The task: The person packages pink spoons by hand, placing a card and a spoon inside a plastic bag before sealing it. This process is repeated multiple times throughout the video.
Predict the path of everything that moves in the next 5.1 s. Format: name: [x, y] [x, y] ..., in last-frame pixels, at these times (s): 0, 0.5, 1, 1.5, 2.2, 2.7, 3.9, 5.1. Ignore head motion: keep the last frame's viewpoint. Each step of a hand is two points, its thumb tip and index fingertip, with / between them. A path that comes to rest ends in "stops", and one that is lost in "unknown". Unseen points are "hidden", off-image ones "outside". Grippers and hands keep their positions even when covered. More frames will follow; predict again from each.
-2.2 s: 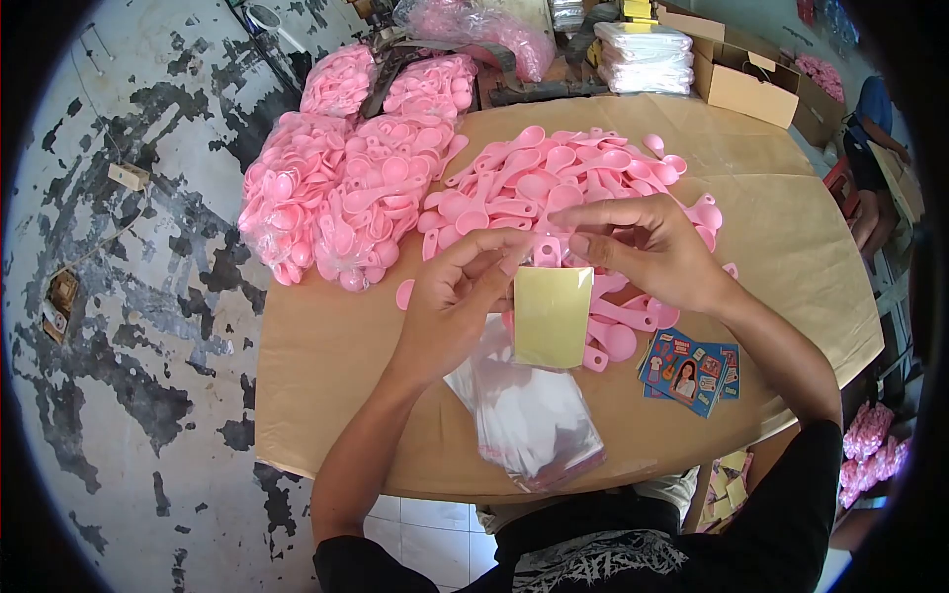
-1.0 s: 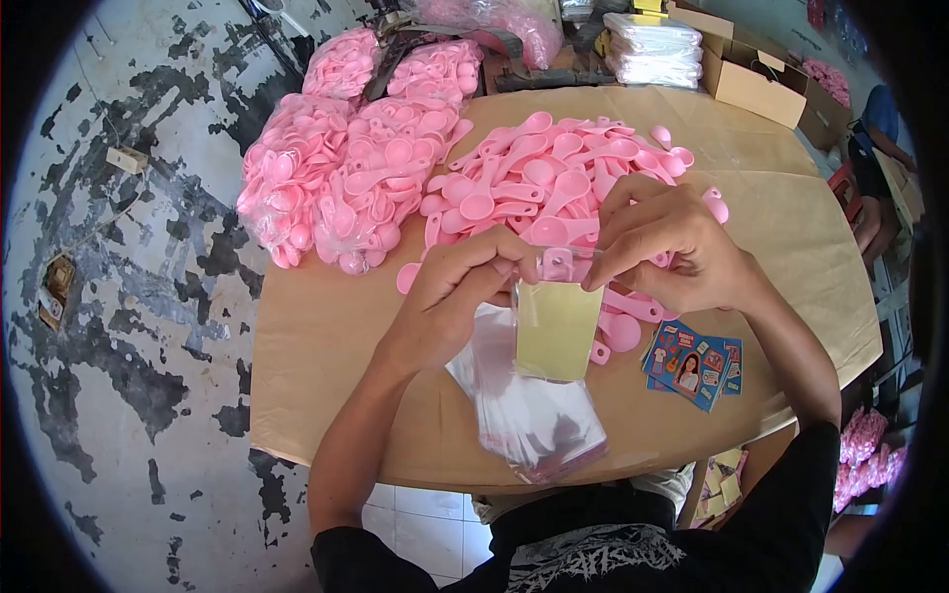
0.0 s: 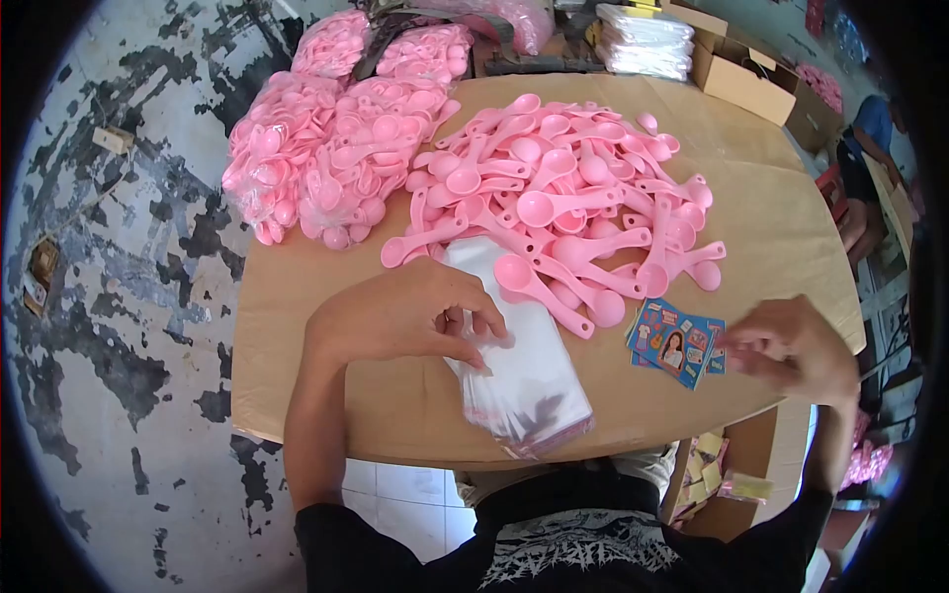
clear plastic bag: hidden [571, 367] [608, 249] [520, 214] [463, 238] [463, 251] [449, 212] [629, 174]
blue picture card with yellow back: [672, 344] [672, 344] [672, 344] [679, 342] [566, 218] [553, 241] [396, 215] [589, 182]
pink plastic spoon: [540, 294] [540, 294] [540, 294] [540, 294] [540, 294] [540, 294] [565, 305] [656, 166]
left hand: [485, 363]/[495, 338] [503, 379]/[511, 363] [518, 407]/[540, 355] [548, 203]/[569, 190] [484, 209]/[492, 192] [506, 212]/[522, 203] [451, 215]/[429, 154] [464, 200]/[455, 151]
right hand: [729, 374]/[725, 355] [571, 334]/[582, 328] [656, 253]/[642, 245] [696, 341]/[698, 308] [595, 238]/[580, 232] [573, 241]/[567, 240] [584, 308]/[597, 289] [699, 156]/[702, 152]

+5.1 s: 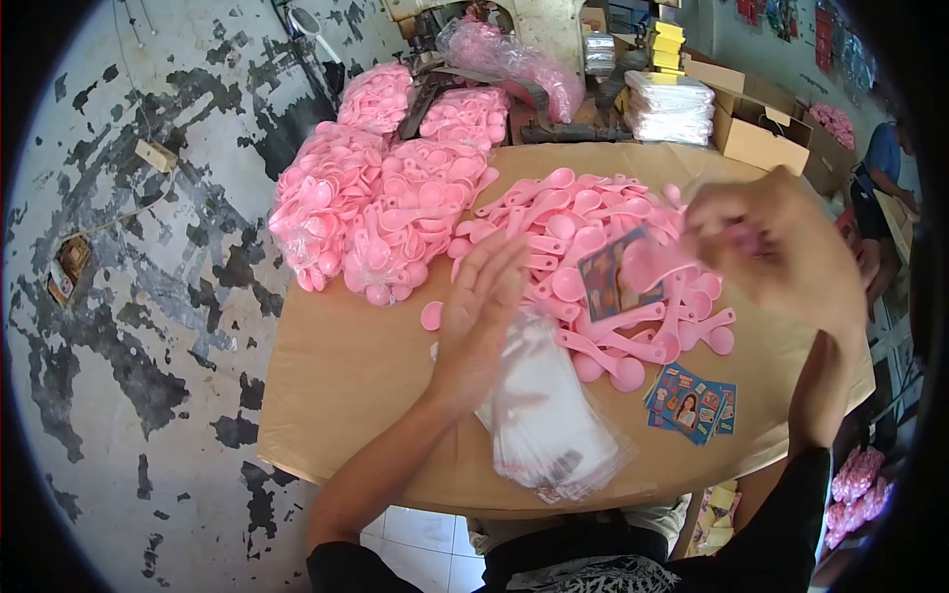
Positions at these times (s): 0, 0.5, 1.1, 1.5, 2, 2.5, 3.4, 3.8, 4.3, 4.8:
clear plastic bag: [652, 267] [643, 322] [637, 354] [637, 359] [634, 356] [626, 338] [635, 353] [635, 346] [630, 353] [643, 360]
blue picture card with yellow back: [620, 276] [653, 366] [643, 382] [641, 388] [637, 389] [630, 375] [634, 369] [636, 360] [629, 363] [643, 373]
pink plastic spoon: [675, 258] [622, 326] [613, 353] [615, 355] [612, 352] [604, 339] [619, 329] [610, 316] hidden hidden
left hand: [514, 283]/[502, 232] [646, 334]/[643, 334] [605, 308]/[620, 291] [623, 324]/[625, 287] [615, 323]/[614, 279] [614, 302]/[626, 292] [615, 306]/[627, 282] [612, 304]/[627, 284] [592, 320]/[623, 315] [621, 348]/[611, 340]
right hand: [711, 250]/[714, 246] [684, 224]/[666, 184] [635, 283]/[630, 258] [641, 290]/[639, 267] [636, 264]/[639, 245] [744, 198]/[736, 192] [654, 322]/[637, 304] [660, 304]/[641, 291] [678, 316]/[665, 323] [686, 305]/[674, 312]

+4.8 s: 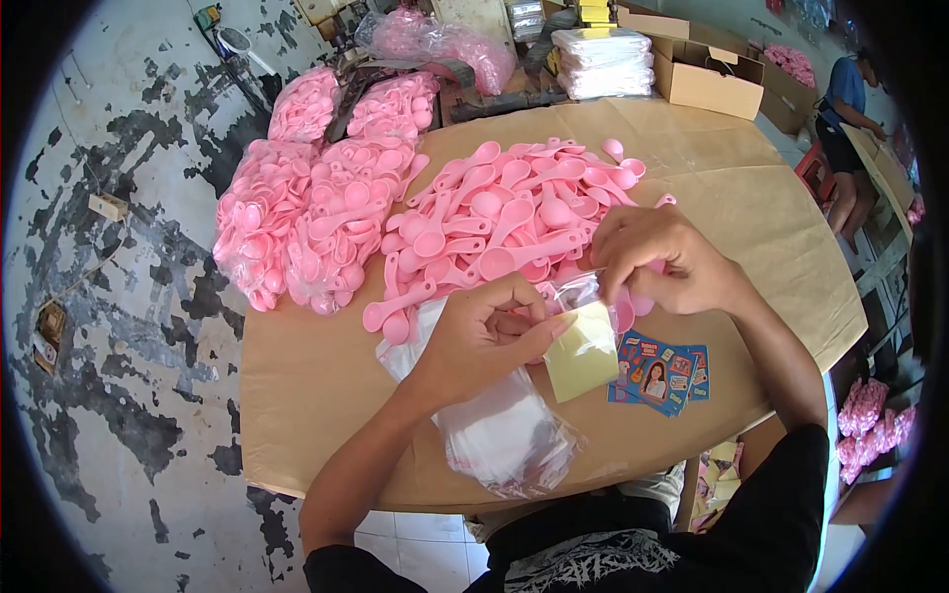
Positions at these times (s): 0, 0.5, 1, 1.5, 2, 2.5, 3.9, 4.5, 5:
clear plastic bag: [580, 339] [715, 389] hidden hidden hidden hidden hidden hidden hidden
blue picture card with yellow back: [581, 353] [721, 404] hidden hidden hidden hidden hidden hidden hidden
clear plastic bag: hidden hidden [515, 411] [602, 370] [495, 310] [410, 273] [476, 314] [430, 281] [422, 267]
blue picture card with yellow back: [652, 374] [652, 374] [652, 374] [652, 374] [650, 372] [587, 264] [445, 318] [383, 286] [379, 278]
pink plastic spoon: hidden hidden hidden hidden hidden hidden hidden [532, 309] [544, 223]
left hand: [553, 328]/[541, 322] [488, 379]/[500, 338] [479, 466]/[493, 440] [516, 488]/[525, 441] [507, 272]/[534, 247] [423, 253]/[437, 241] [498, 320]/[478, 248] [431, 282]/[413, 233] [410, 263]/[400, 221]
right hand: [624, 270]/[608, 282] [724, 370]/[710, 343] [552, 421]/[567, 405] [621, 342]/[607, 334] [679, 375]/[682, 346] [614, 279]/[607, 278] [495, 307]/[494, 304] [552, 313]/[559, 291] [592, 180]/[581, 187]

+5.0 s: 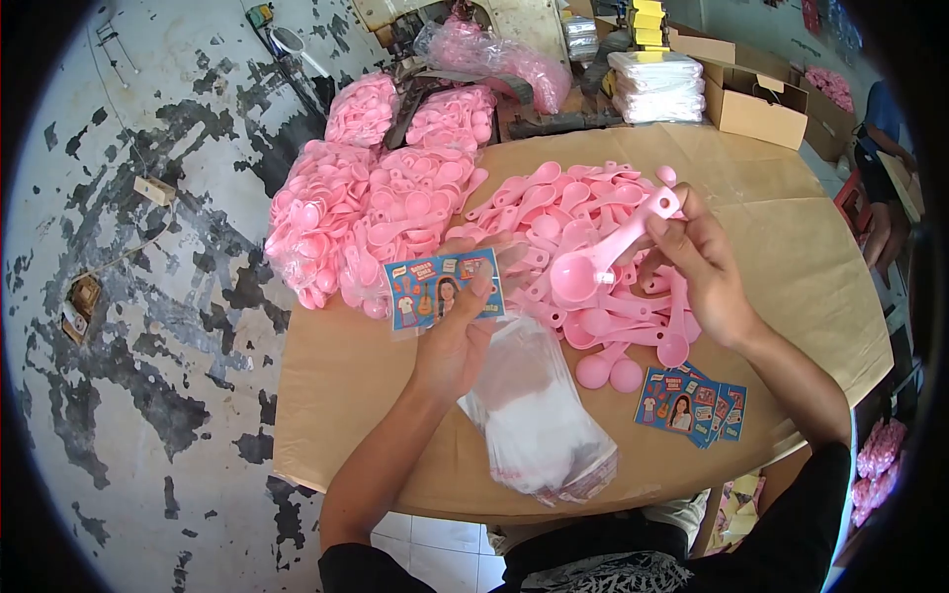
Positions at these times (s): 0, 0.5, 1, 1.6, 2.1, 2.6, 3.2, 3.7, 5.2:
clear plastic bag: [489, 282] [495, 290] [546, 298] [729, 354] [651, 385] [640, 400] [639, 415] [640, 406] [630, 372]
blue picture card with yellow back: [443, 289] [446, 299] [503, 306] [595, 367] [670, 417] [653, 424] [644, 438] [645, 430] [640, 403]
pink plastic spoon: [611, 249] [555, 280] [587, 282] [730, 366] [640, 383] [626, 384] [625, 387] [624, 383] [610, 362]
left hand: [482, 278]/[473, 236] [518, 293]/[504, 248] [556, 339]/[530, 266] [638, 434]/[642, 306] [624, 375]/[642, 354] [608, 356]/[622, 342] [611, 359]/[624, 351] [606, 355]/[621, 334] [596, 340]/[612, 331]
right hand: [658, 212]/[646, 217] [612, 273]/[597, 253] [641, 238]/[639, 251] [725, 294]/[738, 313] [652, 322]/[639, 294] [636, 335]/[637, 320] [639, 337]/[646, 323] [646, 333]/[646, 311] [765, 226]/[752, 221]

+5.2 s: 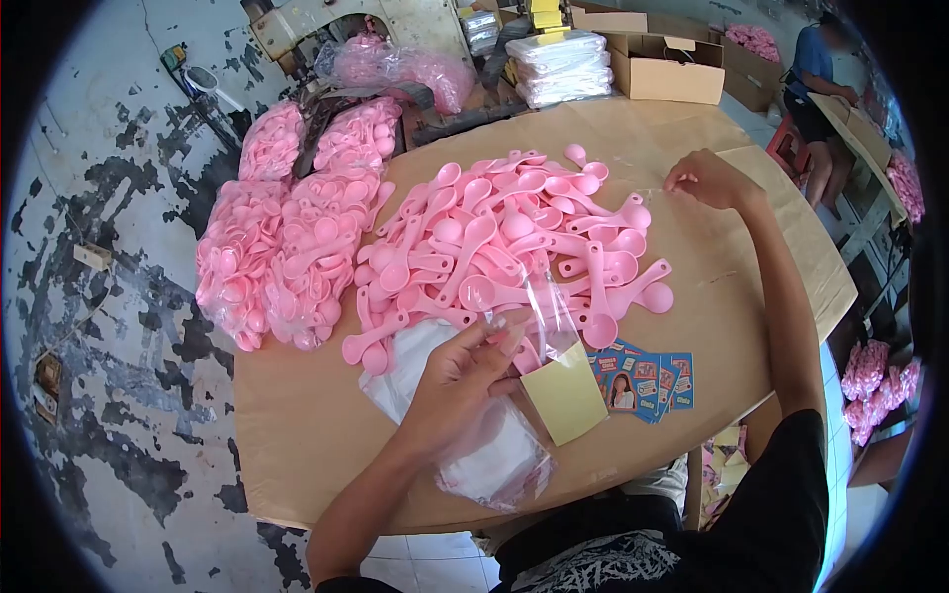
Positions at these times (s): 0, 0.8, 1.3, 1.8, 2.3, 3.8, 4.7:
clear plastic bag: [552, 363] [547, 371] [555, 363] [552, 368] [701, 368] hidden hidden
blue picture card with yellow back: [565, 394] [553, 390] [560, 377] [555, 381] [707, 385] hidden hidden
pink plastic spoon: [526, 357] [519, 343] [515, 334] hidden hidden hidden hidden
clear plastic bag: hidden hidden hidden hidden hidden [436, 440] [415, 418]
blue picture card with yellow back: [626, 382] [626, 382] [626, 382] [626, 382] [626, 382] [618, 384] [538, 422]
left hand: [504, 338]/[524, 324] [491, 328]/[515, 306] [495, 331]/[515, 310] [517, 351]/[516, 333] [457, 422]/[454, 365] [436, 443]/[456, 396] [466, 443]/[445, 403]
right hand: [687, 185]/[672, 182] [544, 339]/[522, 320] [569, 305]/[537, 301] [596, 304]/[573, 322] [698, 343]/[678, 320] [637, 400]/[633, 354] [567, 428]/[558, 418]

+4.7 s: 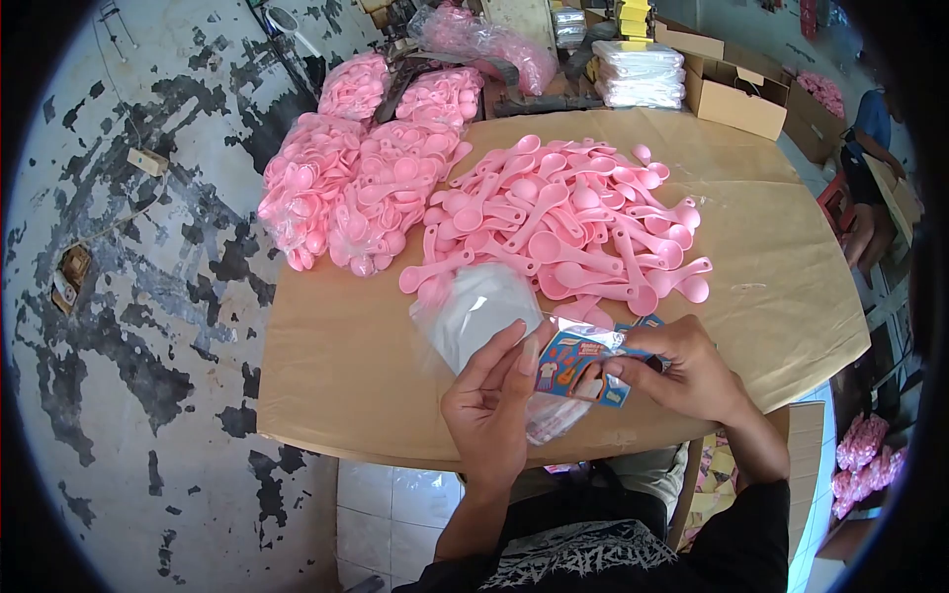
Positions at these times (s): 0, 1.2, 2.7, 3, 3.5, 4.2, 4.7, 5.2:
clear plastic bag: [482, 329] [664, 328] [545, 439] [462, 391] [449, 372] [562, 354] [600, 335] [608, 357]
blue picture card with yellow back: [583, 363] [649, 325] [493, 451] [420, 401] [413, 388] [527, 378] [613, 365] [607, 389]
pink plastic spoon: hidden hidden [598, 276] [598, 276] [595, 300] [599, 313] [617, 338] [623, 344]
left hand: [526, 357]/[511, 321] outside [573, 480]/[591, 395] [438, 414]/[437, 347] [444, 385]/[426, 320] [606, 393]/[546, 300] [566, 332]/[567, 293] [570, 324]/[582, 297]
right hand: [613, 364]/[606, 354] [666, 308]/[683, 307] [585, 443]/[585, 425] [589, 258]/[588, 243] [612, 292]/[603, 287] [583, 317]/[593, 307] [614, 282]/[598, 265] [615, 300]/[614, 282]

